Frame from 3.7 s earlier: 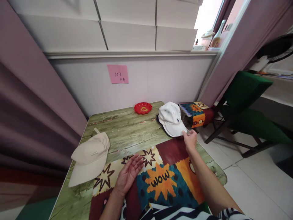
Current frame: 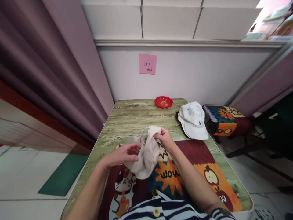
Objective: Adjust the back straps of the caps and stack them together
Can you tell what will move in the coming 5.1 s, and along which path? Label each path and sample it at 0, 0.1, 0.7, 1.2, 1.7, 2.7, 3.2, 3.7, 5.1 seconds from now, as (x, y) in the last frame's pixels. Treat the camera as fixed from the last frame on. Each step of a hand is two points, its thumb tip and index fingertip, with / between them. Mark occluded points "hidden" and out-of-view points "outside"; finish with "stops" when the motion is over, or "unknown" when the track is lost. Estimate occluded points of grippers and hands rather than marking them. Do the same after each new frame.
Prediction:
beige baseball cap: (146, 153) (146, 150) (152, 145) (153, 144) (149, 141) (154, 140) (154, 143) (152, 139) (151, 137)
left hand: (140, 158)/(145, 152) (142, 156)/(146, 149) (144, 136)/(143, 137) (144, 132)/(142, 134) (145, 131)/(143, 129) (149, 130)/(151, 130) (154, 137)/(156, 133) (148, 130)/(150, 124) (148, 130)/(147, 128)
right hand: (153, 136)/(154, 132) (154, 132)/(155, 127) (167, 144)/(165, 139) (170, 126)/(167, 127) (160, 126)/(159, 128) (153, 127)/(154, 130) (155, 127)/(157, 132) (163, 122)/(158, 124) (154, 132)/(153, 134)

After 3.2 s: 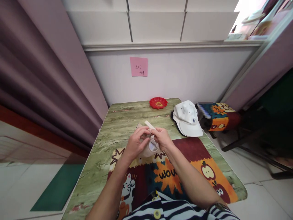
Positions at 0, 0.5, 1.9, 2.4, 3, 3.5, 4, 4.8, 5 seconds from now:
beige baseball cap: (150, 144) (147, 141) stops
left hand: (149, 139)/(151, 135) (143, 132)/(144, 127) (143, 132)/(142, 130) (145, 132)/(144, 131) (145, 133)/(144, 131) (146, 134)/(144, 131) (145, 133)/(142, 129) (146, 135)/(147, 130) (146, 137)/(146, 136)
right hand: (149, 129)/(152, 133) (157, 123)/(153, 126) (149, 133)/(148, 135) (149, 134)/(148, 135) (150, 134)/(150, 135) (149, 134)/(149, 134) (147, 136)/(146, 133) (149, 140)/(148, 128) (151, 140)/(149, 133)

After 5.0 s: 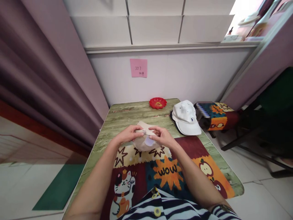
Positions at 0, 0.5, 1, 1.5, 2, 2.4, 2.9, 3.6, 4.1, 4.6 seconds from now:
beige baseball cap: (145, 137) (148, 137) (147, 137) (147, 137) (146, 137) (147, 136) (146, 136) (146, 139) (140, 140) (151, 139)
left hand: (145, 135)/(146, 134) (141, 133)/(143, 133) (143, 132)/(144, 135) (144, 132)/(143, 134) (145, 131)/(144, 135) (142, 133)/(141, 135) (139, 133)/(137, 136) (127, 126)/(131, 125) unknown
right hand: (150, 138)/(149, 131) (155, 128)/(151, 130) (149, 133)/(150, 136) (149, 132)/(151, 135) (148, 133)/(150, 136) (154, 133)/(155, 136) (156, 139)/(155, 138) (162, 121)/(159, 122) (162, 120)/(156, 119) (161, 125)/(155, 124)

